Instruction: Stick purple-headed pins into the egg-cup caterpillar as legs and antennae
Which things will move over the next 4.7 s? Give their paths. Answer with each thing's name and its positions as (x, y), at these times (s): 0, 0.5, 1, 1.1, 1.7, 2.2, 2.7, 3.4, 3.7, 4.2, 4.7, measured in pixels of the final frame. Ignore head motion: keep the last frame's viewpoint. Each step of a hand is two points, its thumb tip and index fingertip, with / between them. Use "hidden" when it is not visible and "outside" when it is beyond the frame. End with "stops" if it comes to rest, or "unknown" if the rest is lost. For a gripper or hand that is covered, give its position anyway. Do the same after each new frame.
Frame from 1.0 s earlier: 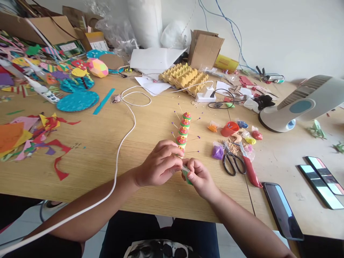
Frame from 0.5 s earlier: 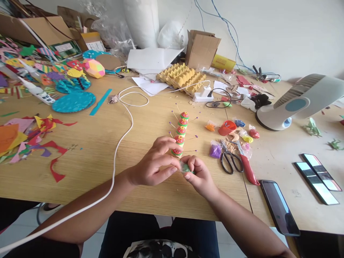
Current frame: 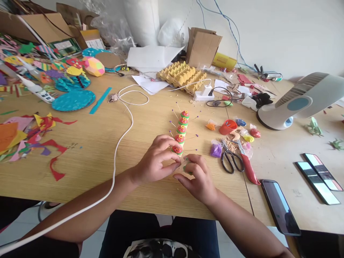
small plastic bag of green clay: (188, 166) (186, 171) (183, 169) (182, 172) (181, 166) (184, 161) (183, 164) (184, 164) (186, 160) (189, 166) (216, 152)
left hand: (178, 162)/(180, 163) (181, 166)/(180, 167) (178, 172)/(175, 172) (177, 176)/(174, 179) (175, 170)/(170, 174) (176, 165)/(180, 167) (180, 163)/(184, 162) (178, 161)/(176, 166) (174, 154)/(177, 149) (179, 167)/(184, 151) (174, 156)/(179, 149)
right hand: (176, 174)/(183, 171) (177, 171)/(178, 162) (177, 179)/(180, 175) (175, 183)/(181, 181) (181, 173)/(181, 177) (185, 167)/(182, 169) (185, 171)/(179, 161) (182, 172)/(182, 152) (184, 166)/(188, 149) (184, 166)/(184, 169) (221, 147)/(217, 145)

